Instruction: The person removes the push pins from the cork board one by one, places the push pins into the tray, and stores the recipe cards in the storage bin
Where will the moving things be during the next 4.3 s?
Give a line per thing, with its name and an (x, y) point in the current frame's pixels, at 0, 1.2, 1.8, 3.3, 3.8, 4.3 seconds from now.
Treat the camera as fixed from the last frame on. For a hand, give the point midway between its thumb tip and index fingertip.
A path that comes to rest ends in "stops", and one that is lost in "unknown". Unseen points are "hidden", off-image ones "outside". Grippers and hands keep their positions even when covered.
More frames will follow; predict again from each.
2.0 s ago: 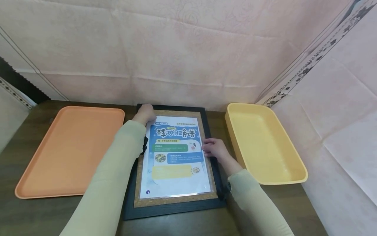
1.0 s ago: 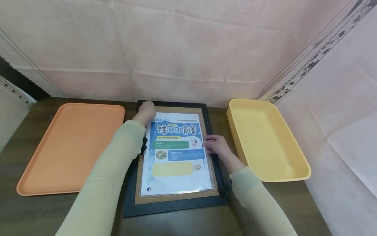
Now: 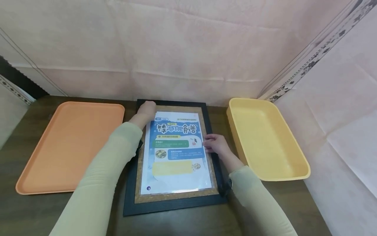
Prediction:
left hand: (153, 113) (152, 115) (150, 116) (126, 107) (107, 111) (100, 122)

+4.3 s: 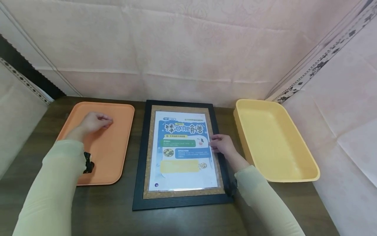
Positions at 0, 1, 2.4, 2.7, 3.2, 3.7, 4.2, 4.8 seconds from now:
left hand: (111, 121) (123, 103) (194, 109) (199, 113) (201, 116) (200, 118) (199, 116) (200, 114)

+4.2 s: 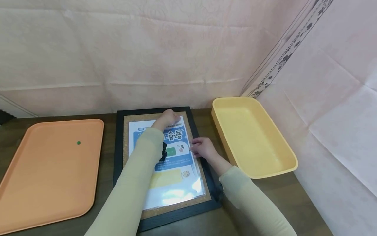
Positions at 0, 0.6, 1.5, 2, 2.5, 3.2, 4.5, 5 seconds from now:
pink push pin: hidden hidden hidden hidden hidden (160, 120) (94, 127) (72, 139)
left hand: (177, 120) (177, 119) (177, 119) (175, 116) (169, 117) (159, 119) (94, 126) (73, 138)

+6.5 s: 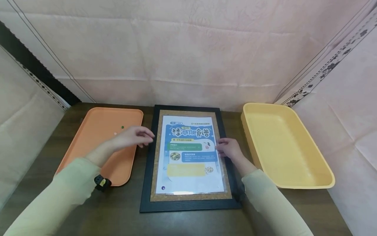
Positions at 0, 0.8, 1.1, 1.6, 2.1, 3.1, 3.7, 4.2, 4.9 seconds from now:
left hand: (151, 139) (160, 178) (162, 186) (163, 188) stops

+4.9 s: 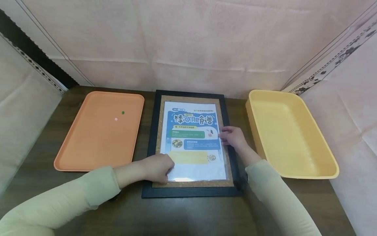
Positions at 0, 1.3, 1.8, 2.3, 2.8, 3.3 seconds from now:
purple push pin: hidden hidden hidden (160, 156) (152, 145) (146, 141)
left hand: (167, 177) (164, 176) (163, 175) (159, 157) (151, 143) (144, 140)

